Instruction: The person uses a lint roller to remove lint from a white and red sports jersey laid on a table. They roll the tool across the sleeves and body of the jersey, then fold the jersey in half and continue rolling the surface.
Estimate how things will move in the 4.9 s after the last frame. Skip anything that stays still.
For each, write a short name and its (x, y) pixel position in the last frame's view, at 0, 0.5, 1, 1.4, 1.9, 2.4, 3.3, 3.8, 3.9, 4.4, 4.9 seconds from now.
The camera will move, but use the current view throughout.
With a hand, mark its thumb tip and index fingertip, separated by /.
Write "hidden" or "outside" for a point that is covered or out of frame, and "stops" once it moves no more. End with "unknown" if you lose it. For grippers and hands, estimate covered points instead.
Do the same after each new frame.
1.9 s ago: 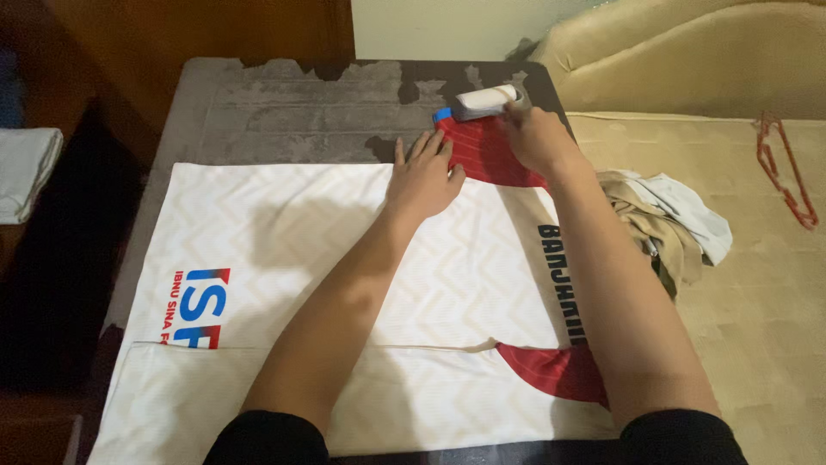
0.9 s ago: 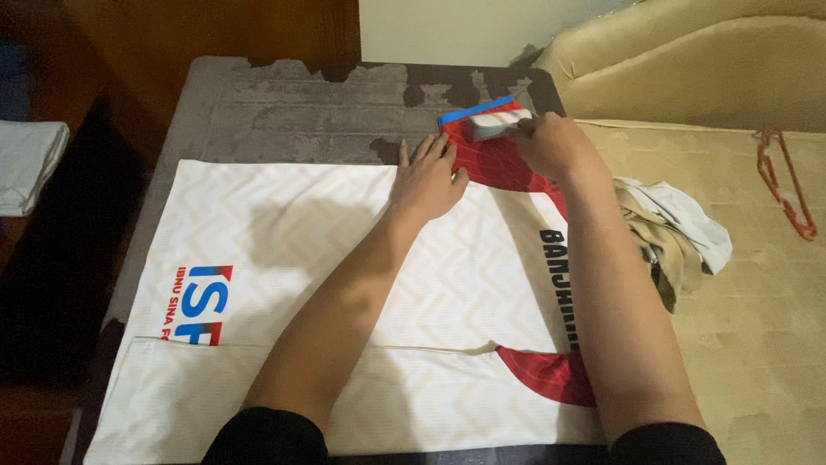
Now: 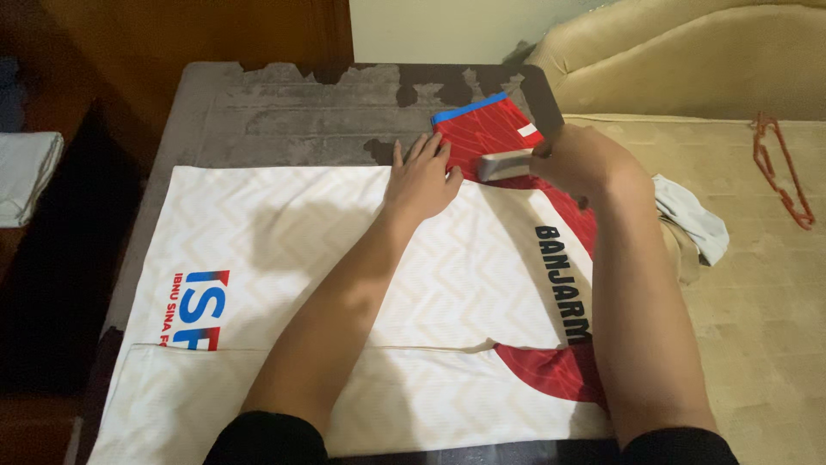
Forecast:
gray and white lint roller: (511, 164) (515, 166) (513, 172) (474, 162) (470, 150) (464, 124) (465, 127) (471, 153) (468, 147) (471, 166) (439, 154)
left hand: (455, 171)/(443, 143) (455, 171)/(444, 145) (447, 164)/(444, 141) (428, 172)/(420, 140) (431, 175)/(418, 136) (432, 172)/(416, 137) (433, 175)/(418, 143) (432, 172)/(420, 140) (432, 173)/(420, 141) (432, 174)/(419, 141) (357, 101)/(362, 85)
right hand: (542, 169)/(542, 170) (540, 172)/(548, 179) (543, 172)/(540, 175) (498, 164)/(503, 188) (493, 155)/(497, 175) (478, 144)/(479, 147) (482, 145)/(481, 147) (486, 156)/(491, 172) (483, 151)/(491, 173) (496, 173)/(502, 190) (454, 166)/(466, 161)

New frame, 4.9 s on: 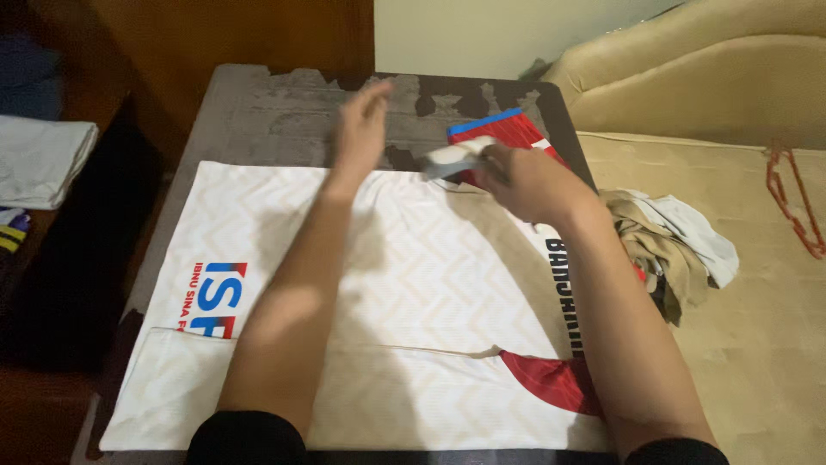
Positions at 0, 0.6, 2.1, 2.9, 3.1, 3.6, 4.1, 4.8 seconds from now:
gray and white lint roller: (461, 159) (359, 202) (366, 201) stops
left hand: (383, 106)/(388, 91) (386, 122)/(379, 102) (463, 242)/(487, 236) (475, 215)/(474, 187) (470, 200)/(464, 178) (351, 150)/(360, 138) (347, 156)/(352, 142) (236, 187)/(241, 172)
right hand: (475, 170)/(486, 167) (389, 231)/(382, 193) (607, 248)/(587, 244) (567, 209)/(571, 179) (534, 198)/(528, 179) (469, 196)/(475, 182) (461, 175)/(471, 167) (553, 208)/(551, 192)

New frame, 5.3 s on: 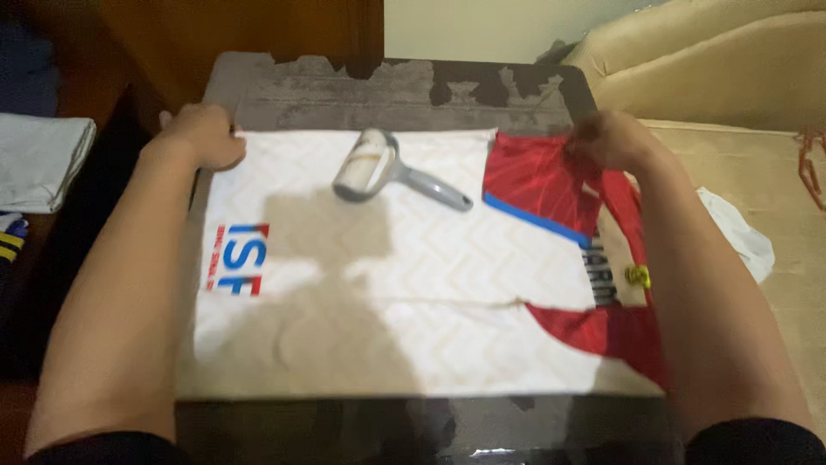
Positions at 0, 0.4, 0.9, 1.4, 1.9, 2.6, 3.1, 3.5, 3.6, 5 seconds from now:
gray and white lint roller: (381, 167) (381, 167) (381, 167) (405, 135) (598, 154) (609, 184) (610, 167) (605, 146) stops
white and red sports jersey: (426, 256) (421, 208) (418, 215) stops
left hand: (234, 148)/(234, 137) (279, 112)/(264, 85) (379, 147)/(359, 112) (388, 162)/(373, 111) (463, 165)/(459, 109) (519, 179)/(515, 157) (516, 179)/(521, 164) stops
right hand: (572, 147)/(578, 141) (538, 127)/(549, 97) (496, 175)/(508, 144) (420, 166)/(425, 128) (588, 168)/(590, 157) (599, 191)/(586, 195) (591, 176)/(588, 186) (584, 159)/(579, 157) (593, 171)/(581, 176) (589, 157)/(585, 164)

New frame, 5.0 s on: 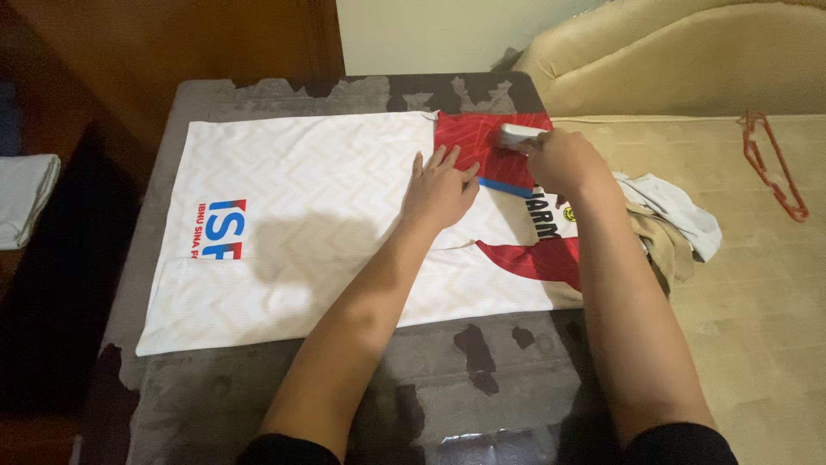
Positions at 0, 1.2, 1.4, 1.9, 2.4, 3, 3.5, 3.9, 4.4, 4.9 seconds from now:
gray and white lint roller: (527, 138) (517, 171) (513, 178) (489, 170) (494, 146) (497, 120) (496, 119) (497, 131) (490, 158) (485, 167)
left hand: (474, 181)/(477, 167) (473, 182)/(475, 166) (467, 175)/(469, 158) (455, 174)/(451, 155) (453, 171)/(451, 162) (451, 170)/(450, 163) (452, 170)/(451, 164) (454, 171)/(451, 162) stops
right hand: (538, 154)/(537, 160) (540, 179)/(550, 200) (542, 186)/(549, 202) (514, 187)/(523, 200) (504, 160)/(503, 163) (493, 144)/(498, 133) (496, 145)/(501, 136) (497, 160)/(500, 157) (500, 178)/(507, 196) (508, 187)/(514, 207)

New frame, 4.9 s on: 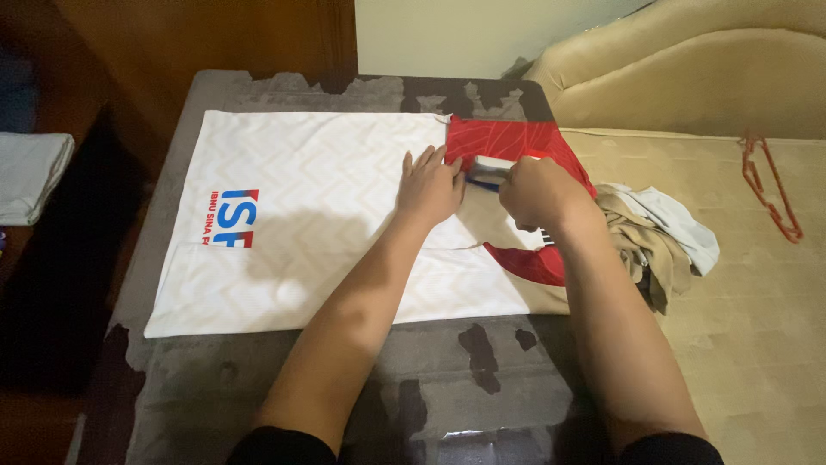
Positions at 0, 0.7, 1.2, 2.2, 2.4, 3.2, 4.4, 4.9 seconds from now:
gray and white lint roller: (496, 171) (471, 164) (474, 153) (478, 136) (478, 126) (479, 142) (474, 165) (473, 178)
left hand: (460, 176)/(458, 160) (426, 168)/(420, 150) (440, 176)/(421, 150) (446, 175)/(424, 149) (446, 175)/(423, 147) (445, 175)/(424, 148) (422, 171)/(423, 148) (416, 155)/(421, 142)
right hand: (517, 191)/(522, 211) (476, 185)/(478, 186) (476, 174)/(475, 176) (482, 160)/(484, 156) (480, 157)/(482, 145) (484, 162)/(482, 165) (488, 179)/(486, 182) (495, 188)/(488, 187)

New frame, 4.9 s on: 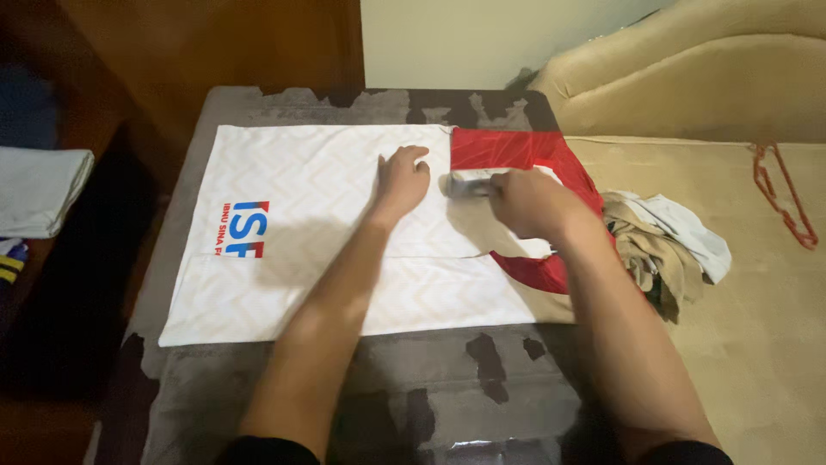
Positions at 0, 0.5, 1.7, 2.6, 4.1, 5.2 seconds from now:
gray and white lint roller: (476, 183) (402, 276) (389, 243) stops
left hand: (421, 162)/(425, 149) (349, 185)/(346, 163) (243, 140)/(240, 126) (210, 222)/(217, 208) (262, 227)/(262, 215) (280, 217)/(255, 212)
right hand: (499, 194)/(492, 192) (458, 274)/(438, 256) (508, 138)/(509, 127) (540, 206)/(535, 190) (489, 225)/(494, 229) (549, 190)/(563, 193)

